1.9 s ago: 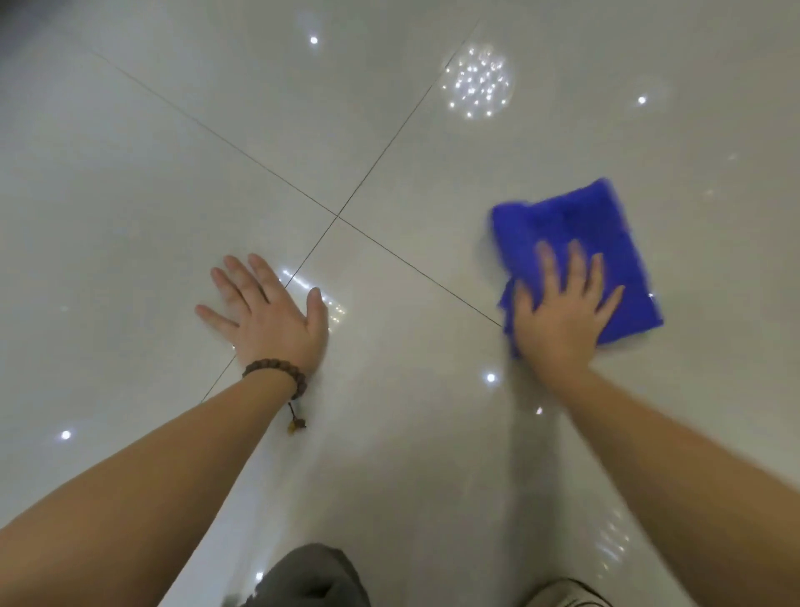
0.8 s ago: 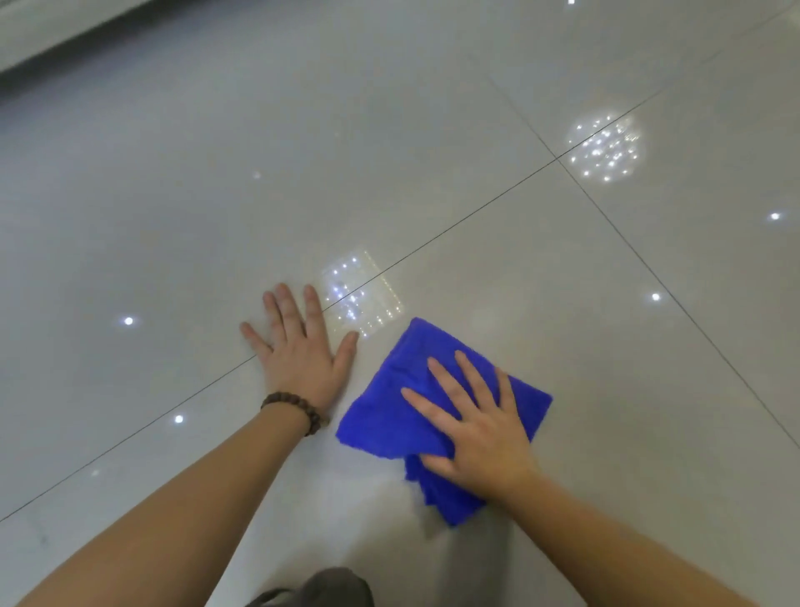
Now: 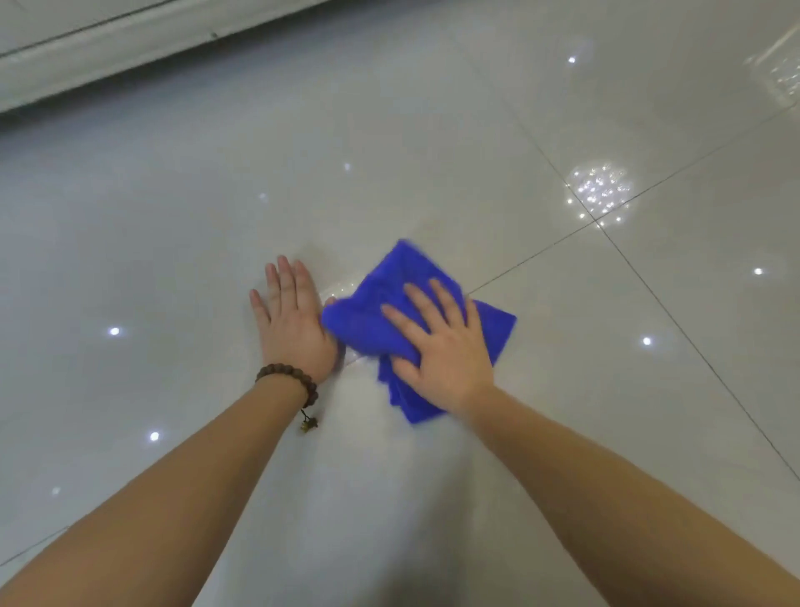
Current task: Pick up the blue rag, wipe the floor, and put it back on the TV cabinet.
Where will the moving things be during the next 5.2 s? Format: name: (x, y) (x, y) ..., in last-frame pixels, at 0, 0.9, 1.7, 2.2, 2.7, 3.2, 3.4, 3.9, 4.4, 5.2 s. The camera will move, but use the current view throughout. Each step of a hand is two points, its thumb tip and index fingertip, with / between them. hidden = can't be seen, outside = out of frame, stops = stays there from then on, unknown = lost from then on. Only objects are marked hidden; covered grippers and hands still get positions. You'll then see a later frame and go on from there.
blue rag: (416, 328) (406, 258) (300, 164) (312, 100) (391, 148) (470, 210) (481, 240) (448, 299) (540, 333) (446, 435)
left hand: (329, 302)/(292, 264) (278, 206)/(233, 177) (276, 205)/(236, 179) (275, 203)/(227, 171) (264, 204)/(229, 173) (271, 207)/(232, 175) (269, 212)/(240, 188) (274, 352)/(234, 317) (275, 356)/(234, 314) (126, 471)/(80, 429)
right hand: (398, 351)/(396, 301) (403, 283)/(383, 242) (292, 189)/(279, 162) (304, 116)/(297, 91) (373, 171)/(375, 139) (444, 231)/(452, 197) (447, 252)/(470, 221) (417, 311)/(439, 274) (506, 339)/(529, 302) (400, 444)/(434, 395)

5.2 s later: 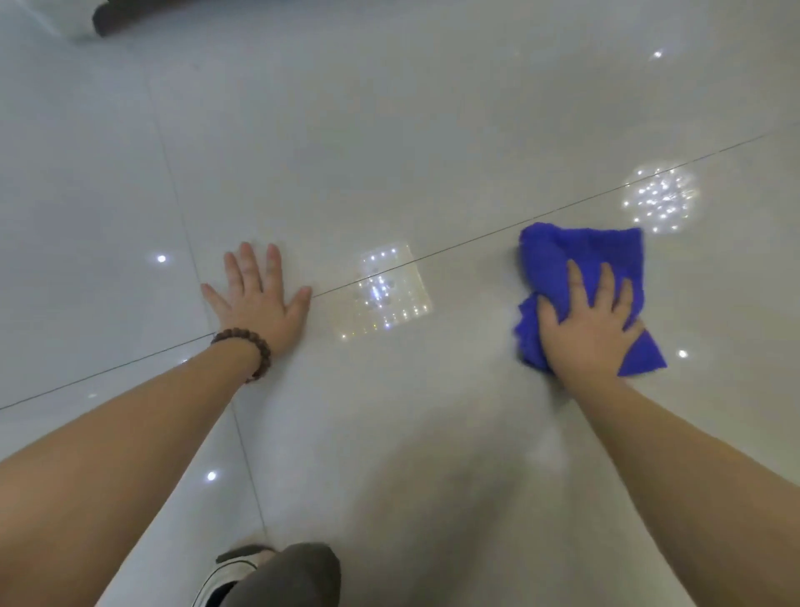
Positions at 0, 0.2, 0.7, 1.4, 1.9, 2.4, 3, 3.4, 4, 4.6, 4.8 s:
blue rag: (586, 298) (359, 403) (353, 316) (508, 195) (454, 174) (475, 111) (205, 67) (396, 16) (270, 63) (313, 163) (483, 185)
left hand: (304, 286)/(268, 247) (304, 290)/(270, 250) (300, 301)/(269, 252) (262, 283)/(219, 250) (230, 266)/(193, 237) (234, 137)/(203, 110) (230, 141)/(198, 118) (230, 140)/(192, 114) (228, 142)/(192, 116) (231, 142)/(193, 114) (228, 143)/(201, 119)
right hand: (543, 300)/(573, 269) (341, 448)/(329, 391) (332, 348)/(329, 302) (477, 193)/(505, 165) (425, 182)/(447, 154) (447, 108)/(476, 90) (193, 85)/(190, 50) (365, 24)/(395, 5) (254, 83)/(263, 52) (297, 191)/(302, 159) (454, 200)/(475, 174)

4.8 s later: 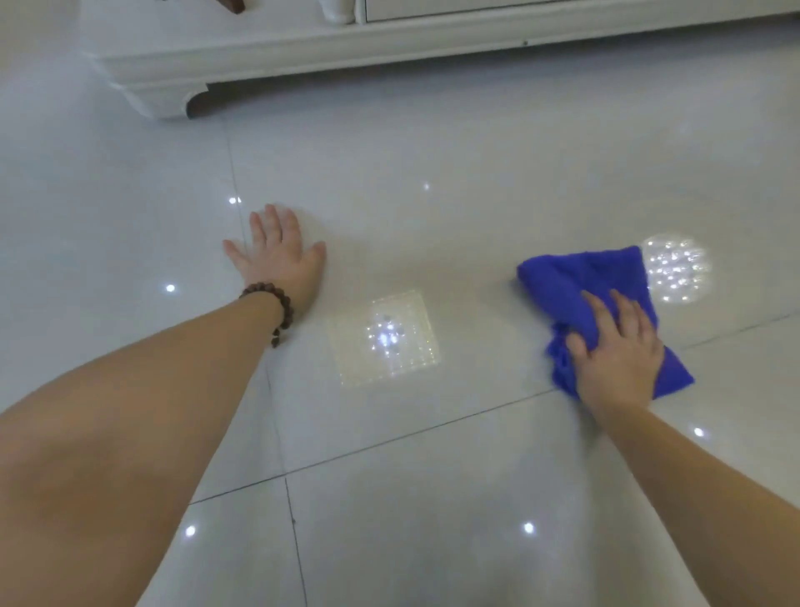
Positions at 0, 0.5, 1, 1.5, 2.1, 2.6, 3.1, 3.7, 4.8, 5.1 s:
blue rag: (601, 319) (417, 385) (517, 457) (221, 494) (317, 406) (315, 337) (346, 247) (246, 171) (136, 289) (293, 268)
left hand: (315, 244)/(286, 213) (276, 412)/(247, 367) (103, 588)/(73, 512) (121, 495)/(106, 430) (114, 483)/(76, 433) (96, 480)/(77, 425) (54, 312)/(3, 279) (45, 311)/outside (49, 317)/(18, 281) (53, 310)/(10, 277)
right hand: (569, 334)/(585, 301) (406, 428)/(402, 378) (474, 470)/(502, 414) (182, 544)/(200, 472) (291, 431)/(311, 379) (281, 350)/(310, 311) (312, 250)/(344, 223) (210, 176)/(240, 150) (124, 323)/(128, 285) (262, 283)/(298, 248)

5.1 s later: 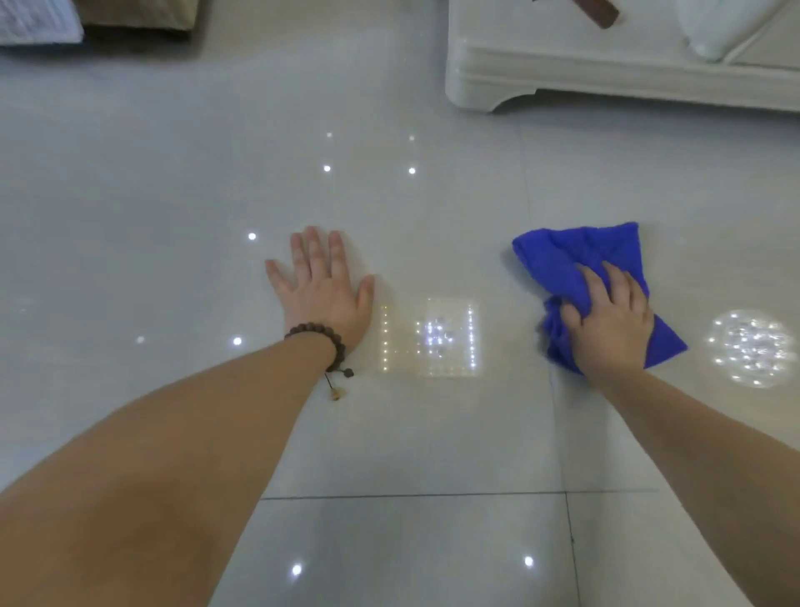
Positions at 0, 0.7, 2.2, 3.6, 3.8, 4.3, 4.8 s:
blue rag: (594, 294) (588, 418) outside outside outside outside hidden
left hand: (363, 274)/(328, 233) (280, 518)/(245, 469) (788, 578)/(782, 496) (791, 578)/(780, 492) (793, 582)/(781, 495) outside unknown
right hand: (570, 302)/(586, 272) (551, 431)/(570, 387) outside outside outside outside unknown

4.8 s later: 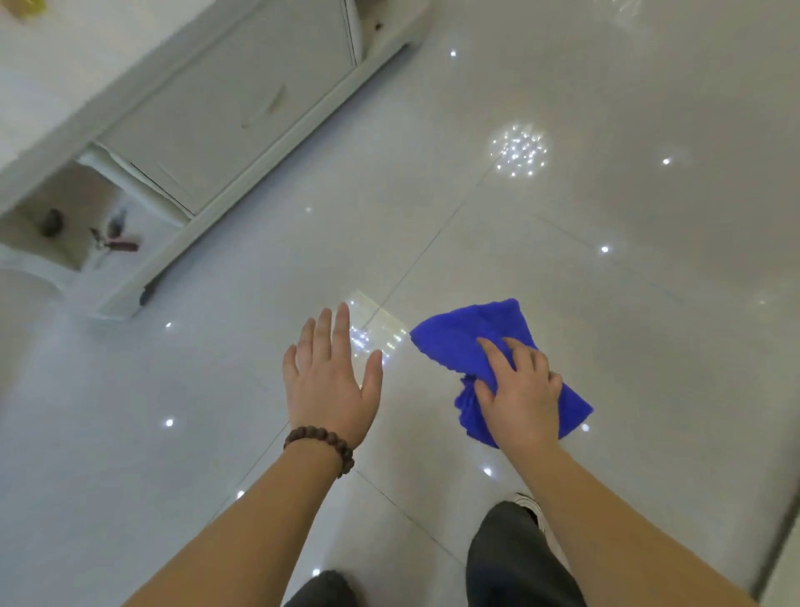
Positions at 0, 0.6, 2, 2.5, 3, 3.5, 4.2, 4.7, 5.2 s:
blue rag: (496, 367) hidden hidden hidden hidden hidden hidden outside outside

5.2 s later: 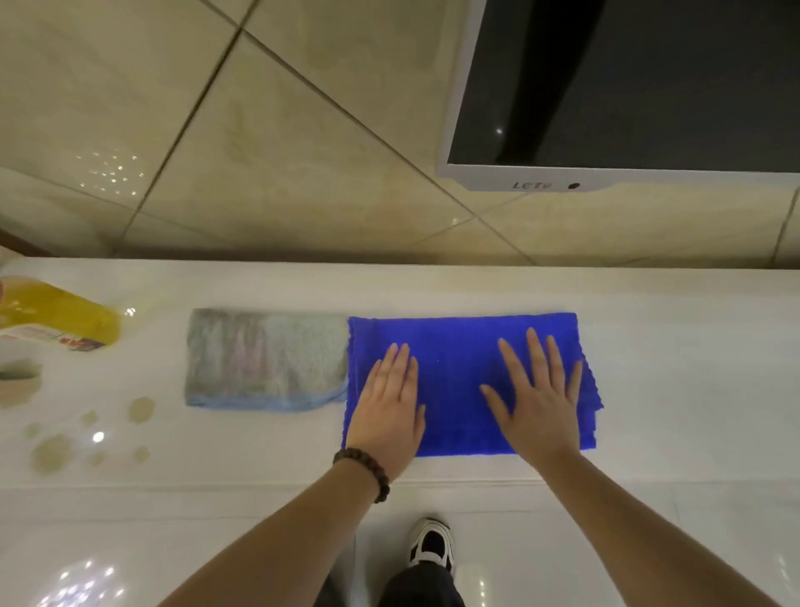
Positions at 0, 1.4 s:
left hand: (422, 400)/(408, 354) (425, 373)/(393, 327)
right hand: (486, 386)/(504, 344) (529, 372)/(574, 336)

